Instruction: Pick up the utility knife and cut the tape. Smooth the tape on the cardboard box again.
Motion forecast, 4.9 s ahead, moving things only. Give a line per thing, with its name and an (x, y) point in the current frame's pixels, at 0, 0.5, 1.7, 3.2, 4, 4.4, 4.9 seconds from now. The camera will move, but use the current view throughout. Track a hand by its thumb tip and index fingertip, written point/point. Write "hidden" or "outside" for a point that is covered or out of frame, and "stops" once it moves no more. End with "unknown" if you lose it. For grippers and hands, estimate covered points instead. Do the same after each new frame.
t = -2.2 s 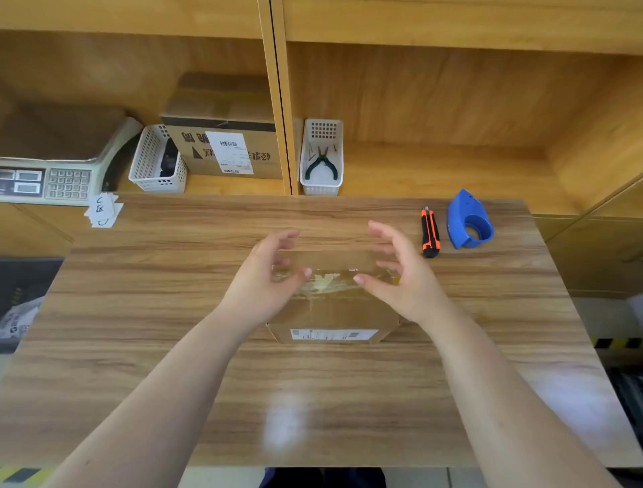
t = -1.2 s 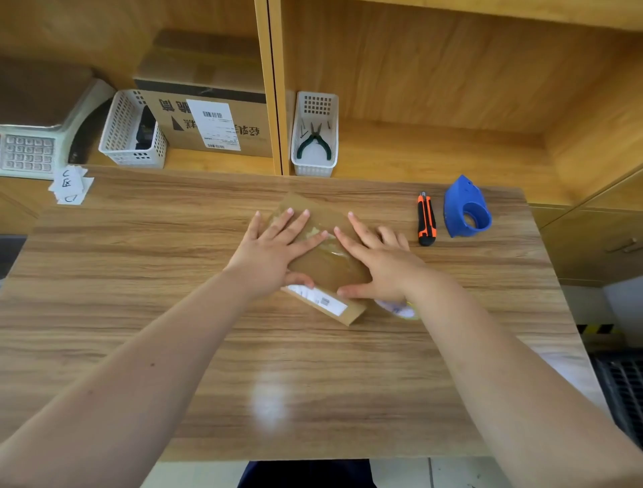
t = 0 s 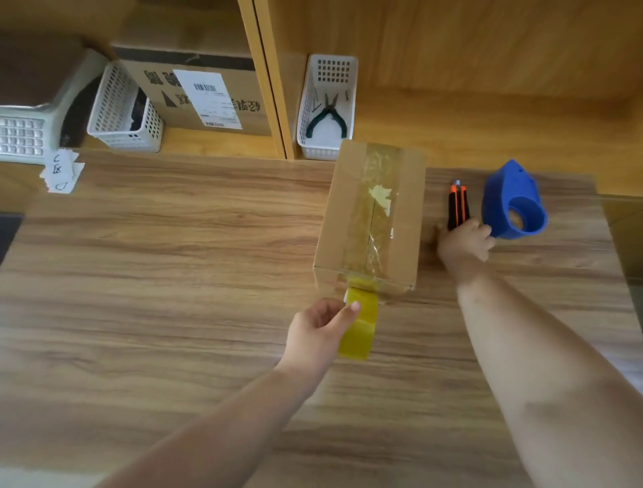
yellowish tape roll: (358, 324) (360, 326) (349, 374) (313, 388) (303, 360) (304, 360) (301, 374)
orange and black utility knife: (458, 208) (455, 230) (459, 359) (401, 386) (381, 396) (377, 391) (383, 443)
left hand: (353, 303)/(350, 321) (363, 308)/(341, 332) (356, 350)/(356, 359) (320, 392)/(301, 402) (279, 404)/(304, 381) (280, 421)/(293, 402) (309, 332)/(288, 261)
right hand: (445, 227)/(472, 227) (441, 237)/(451, 239) (462, 358)/(448, 344) (407, 388)/(408, 372) (394, 398)/(391, 390) (392, 394)/(396, 381) (379, 351)/(421, 299)

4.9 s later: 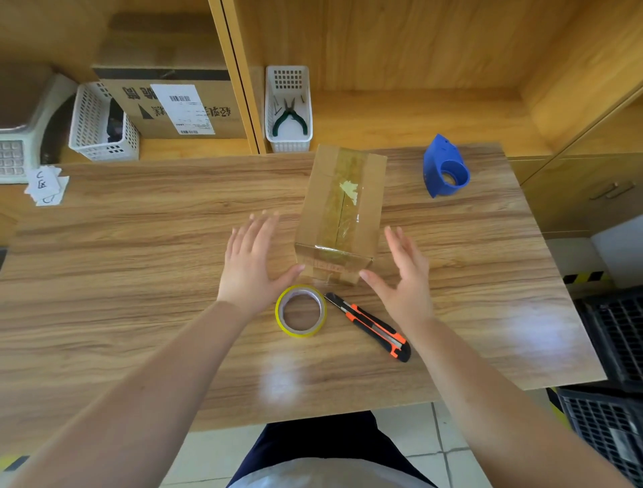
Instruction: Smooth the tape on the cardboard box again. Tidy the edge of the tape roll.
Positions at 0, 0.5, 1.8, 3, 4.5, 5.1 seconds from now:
small taped cardboard box: (341, 214) (336, 204) (328, 197) stops
yellowish tape roll: (300, 311) (300, 311) (300, 311) (301, 307) (333, 317) (340, 322)
left hand: (305, 264)/(281, 215) (324, 260)/(316, 221) (319, 254)/(321, 207) (316, 330)/(321, 293) (340, 295)/(325, 313) (346, 319)/(334, 292)
right hand: (359, 270)/(383, 228) (334, 251)/(341, 213) (350, 245)/(337, 207) (323, 329)/(318, 294) (335, 255)/(334, 261) (335, 278)/(334, 278)

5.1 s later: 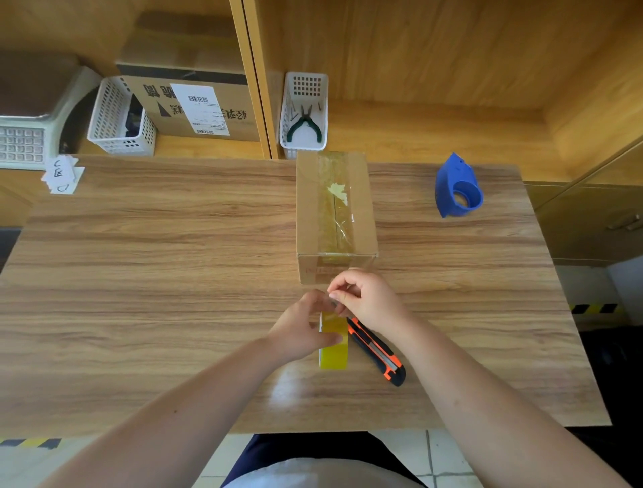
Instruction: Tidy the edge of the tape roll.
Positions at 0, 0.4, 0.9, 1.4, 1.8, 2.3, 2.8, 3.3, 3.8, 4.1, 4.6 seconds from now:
yellowish tape roll: (334, 341) (332, 341) (331, 341) (333, 340) (333, 343) (334, 346) (333, 339) (334, 341) (330, 319) (326, 313) (327, 295)
left hand: (341, 337)/(331, 307) (328, 304)/(329, 309) (328, 296)/(333, 305) (333, 302)/(335, 307) (338, 315)/(326, 291) (329, 307)/(326, 314) (340, 339)/(322, 299) (349, 352)/(322, 311) (342, 342)/(318, 290) (337, 347)/(315, 273) (338, 334)/(339, 255)
right hand: (334, 294)/(332, 295) (341, 306)/(342, 281) (339, 312)/(335, 304) (342, 307)/(341, 300) (337, 311)/(336, 305) (336, 308)/(337, 309) (325, 299)/(324, 302) (331, 296)/(331, 299) (334, 272)/(335, 274) (328, 278)/(331, 278) (337, 257)/(319, 256)

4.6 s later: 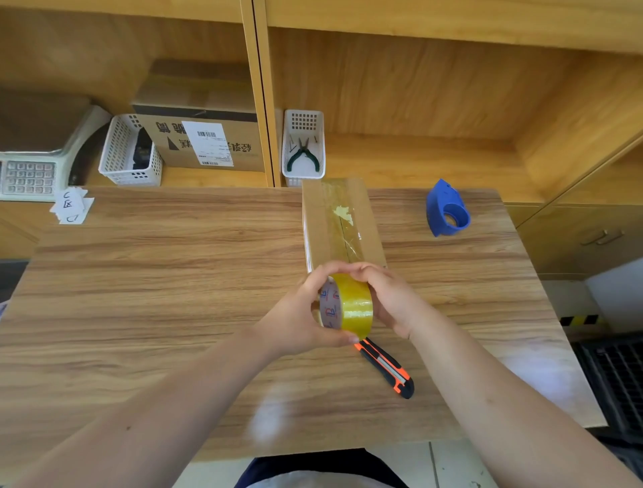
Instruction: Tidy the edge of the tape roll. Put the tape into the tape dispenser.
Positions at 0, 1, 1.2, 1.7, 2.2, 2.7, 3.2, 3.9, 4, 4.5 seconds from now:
yellowish tape roll: (346, 307) (329, 279) (337, 270) (383, 237) (434, 211) (466, 201) (490, 196) (496, 211) stops
left hand: (358, 342)/(356, 270) (328, 320)/(314, 198) (338, 308)/(329, 191) (391, 272)/(357, 191) (442, 241)/(416, 173) (449, 192)/(450, 183) (471, 179)/(480, 180) (502, 186)/(485, 191) (502, 187)/(484, 191) (499, 199)/(486, 194)
right hand: (351, 273)/(334, 273) (322, 319)/(334, 233) (323, 311)/(339, 234) (384, 269)/(407, 206) (435, 242)/(456, 187) (472, 223)/(497, 180) (491, 216)/(513, 186) (489, 224)/(515, 206) stops

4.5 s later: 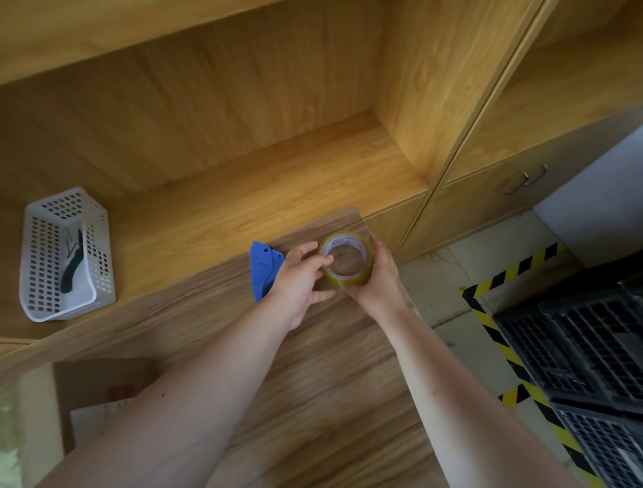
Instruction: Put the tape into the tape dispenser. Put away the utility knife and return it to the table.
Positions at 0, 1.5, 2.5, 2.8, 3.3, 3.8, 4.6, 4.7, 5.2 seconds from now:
left hand: (329, 260)/(319, 246) (207, 429)/(210, 407) outside outside outside outside outside outside outside
right hand: (337, 284)/(372, 238) (272, 439)/(274, 399) outside outside outside outside outside outside outside

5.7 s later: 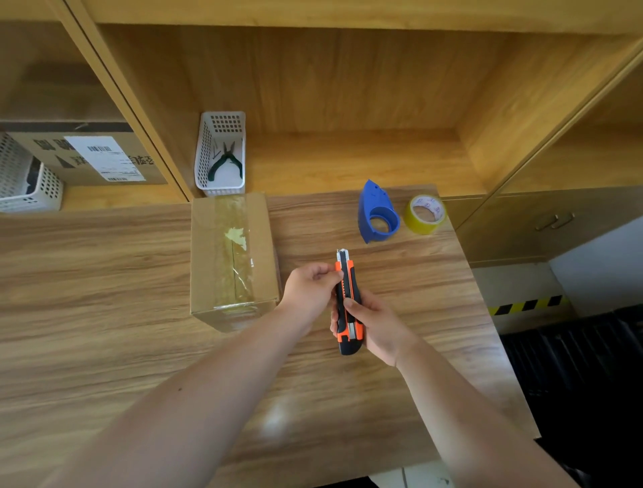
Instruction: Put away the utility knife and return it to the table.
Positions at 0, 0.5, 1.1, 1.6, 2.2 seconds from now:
orange and black utility knife: (348, 303) (347, 266) (346, 213) (344, 208) (341, 217)
left hand: (338, 271)/(343, 275) (336, 240)/(343, 244) (335, 194)/(338, 196) (335, 200)/(335, 192) (332, 215)/(332, 207)
right hand: (343, 301)/(331, 296) (342, 279)/(331, 263) (342, 252)/(339, 227) (344, 240)/(349, 228) (344, 243)/(345, 232)

